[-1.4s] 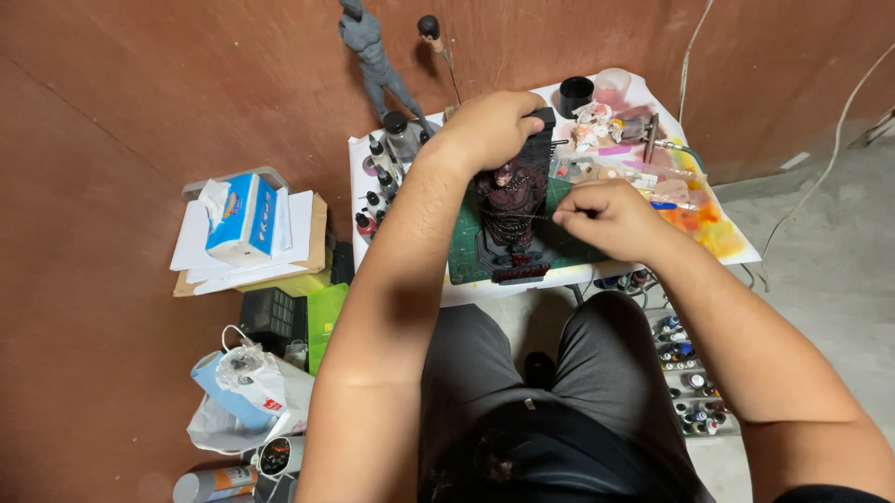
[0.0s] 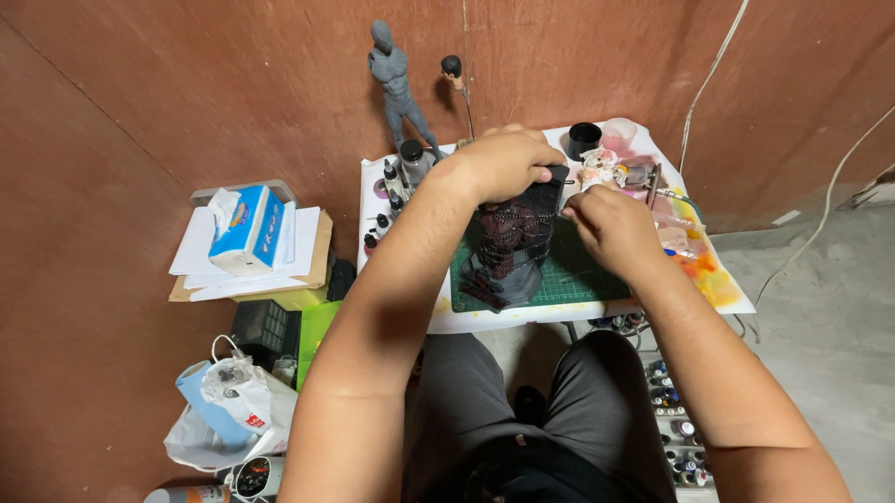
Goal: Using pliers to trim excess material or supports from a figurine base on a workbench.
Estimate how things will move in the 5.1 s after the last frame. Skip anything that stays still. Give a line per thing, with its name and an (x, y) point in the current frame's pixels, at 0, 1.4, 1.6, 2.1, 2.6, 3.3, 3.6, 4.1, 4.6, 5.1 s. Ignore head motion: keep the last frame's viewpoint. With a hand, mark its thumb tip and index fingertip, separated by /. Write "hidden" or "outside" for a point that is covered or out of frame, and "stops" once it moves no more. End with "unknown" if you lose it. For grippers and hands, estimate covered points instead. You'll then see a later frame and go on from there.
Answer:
thin metal chain: (529, 224) (525, 237) (526, 239) (524, 240) (524, 241) (525, 227) (526, 226) (522, 244) stops
left hand: (551, 173)/(566, 164) (565, 192)/(562, 169) (561, 196)/(560, 177) (553, 202)/(557, 182) (552, 200)/(561, 183) (476, 250)/(468, 225) (496, 248)/(471, 217) (493, 238)/(487, 200) (519, 251)/(522, 234) (517, 242)/(518, 239)
right hand: (567, 213)/(571, 205) (568, 196)/(562, 200) (572, 202)/(567, 203) (572, 213)/(567, 216) (564, 215)/(560, 220) (567, 212)/(563, 214) (569, 214)/(565, 216) (551, 240)/(549, 245) stops

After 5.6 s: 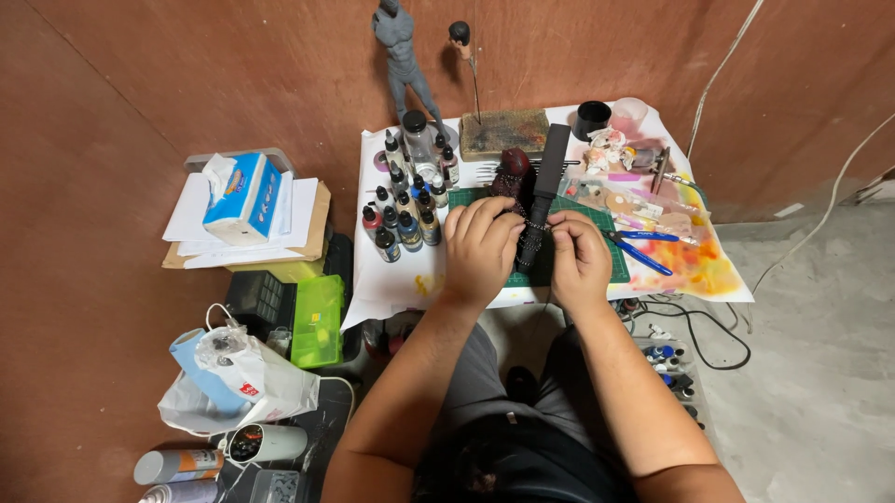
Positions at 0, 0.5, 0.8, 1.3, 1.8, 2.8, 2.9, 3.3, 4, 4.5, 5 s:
thin metal chain: (534, 226) (530, 229) (530, 231) (527, 229) (527, 233) (516, 236) (516, 236) (515, 235) (514, 232) (515, 232) (526, 228)
left hand: (522, 222)/(520, 221) (529, 242)/(522, 232) (542, 242)/(519, 228) (533, 237)/(516, 226) (525, 239)/(511, 222) (502, 209)/(505, 212) (499, 209)/(502, 214) (498, 210)/(501, 212) (495, 224)/(495, 217) (511, 249)/(500, 233) (528, 252)/(536, 242)
right hand: (560, 226)/(555, 233) (557, 228)/(553, 235) (555, 229)/(550, 235) (546, 231)/(543, 235) (538, 232)/(536, 234) (537, 234)/(535, 237) (537, 234)/(535, 237) (537, 235)/(536, 238) (535, 236)/(534, 240) (536, 238)/(536, 241) (538, 243)/(540, 248)

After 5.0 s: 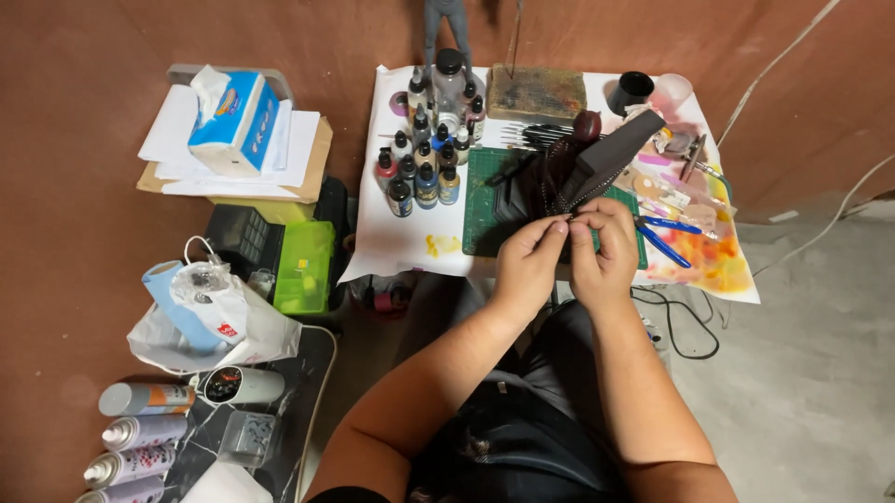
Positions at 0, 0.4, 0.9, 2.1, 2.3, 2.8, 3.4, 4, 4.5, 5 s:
thin metal chain: (565, 200) (560, 192) (564, 189) (558, 191) (555, 194) (547, 204) (537, 200) (538, 203) stops
blue-handled cutting pliers: (660, 233) (660, 233) (660, 233) (656, 236) (671, 223) (664, 214) (659, 211) (658, 214) (660, 213) (614, 254)
left hand: (561, 226)/(570, 217) (562, 218)/(566, 205) (570, 210)/(576, 205) (568, 212)/(574, 207) (570, 213)/(577, 208) (561, 231)/(572, 226) (550, 225)/(559, 222) stops
right hand: (578, 219)/(577, 224) (580, 217)/(576, 221) (592, 233)/(581, 231) (657, 251)/(670, 224) (675, 233)/(675, 211) (663, 223)/(657, 193) (664, 222)/(651, 197) (666, 225)/(643, 193) (660, 221)/(658, 194) (610, 259)/(625, 234)

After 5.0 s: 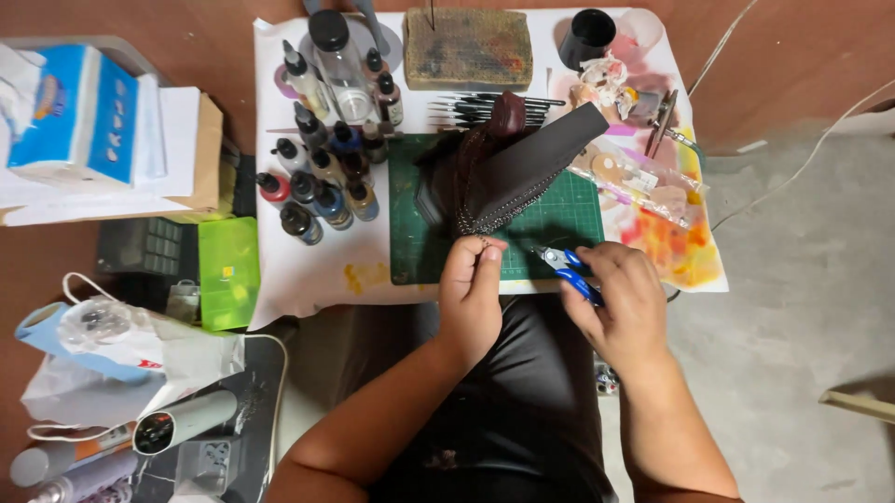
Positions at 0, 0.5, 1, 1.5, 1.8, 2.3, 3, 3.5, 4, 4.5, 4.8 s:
blue-handled cutting pliers: (568, 270) (562, 276) (559, 276) (576, 284) (549, 292) (546, 288) (551, 287) (554, 285) (588, 253) (579, 240) (567, 244)
left hand: (489, 248)/(502, 246) (518, 254)/(521, 246) (517, 252)/(523, 248) (513, 250)/(520, 245) (515, 250)/(520, 245) (515, 252)/(520, 247) (515, 252)/(521, 247) (517, 256)/(520, 249) (443, 244)/(467, 239) (475, 256)/(499, 251) (489, 261)/(510, 244)
right hand: (563, 283)/(580, 250) (553, 288)/(577, 257) (550, 291)/(574, 262) (571, 296)/(565, 273) (563, 288)/(538, 286) (562, 283)/(536, 279) (562, 282)/(538, 277) (564, 284)/(545, 282) (608, 266)/(585, 247) (586, 252)/(574, 236) (565, 256)/(559, 235)

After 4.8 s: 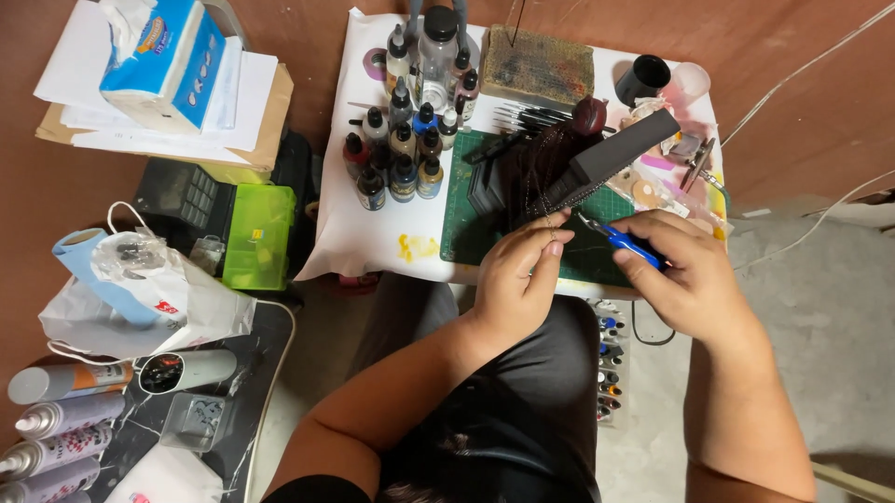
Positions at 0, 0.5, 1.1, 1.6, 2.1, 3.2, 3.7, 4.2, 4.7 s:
blue-handled cutting pliers: (622, 242) (606, 230) (599, 229) (593, 230) (594, 225) (595, 220) (595, 221) (597, 222) (603, 220)
right hand: (620, 251)/(614, 234) (606, 244)/(615, 213) (601, 240)/(613, 211) (602, 232)/(611, 213) (614, 220)/(614, 211) (614, 217)/(618, 206) (617, 221)/(618, 207) (613, 228)/(613, 200) (617, 229)/(621, 201)

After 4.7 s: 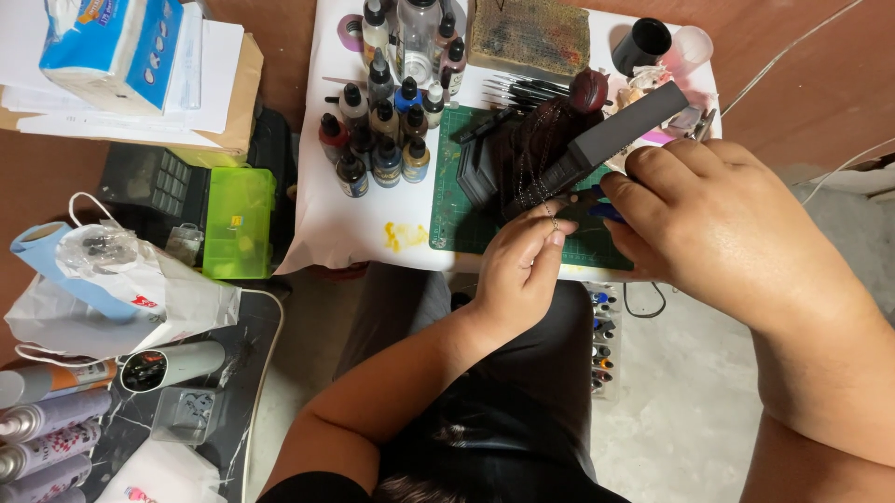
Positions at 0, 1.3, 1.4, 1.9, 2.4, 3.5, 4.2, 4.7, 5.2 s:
blue-handled cutting pliers: (601, 204) (637, 247) (637, 247) (626, 265) (621, 265) (597, 217) stops
left hand: (555, 232)/(573, 232) (573, 240)/(578, 246) (574, 239)/(576, 247) (566, 229)/(575, 228) (568, 230)/(576, 229) (554, 220)/(572, 223) (557, 221)/(574, 224) stops
right hand: (616, 214)/(620, 183) (645, 271)/(636, 223) (646, 270)/(637, 223) (609, 279)/(637, 242) (607, 274)/(633, 243) (589, 228)/(605, 194) stops

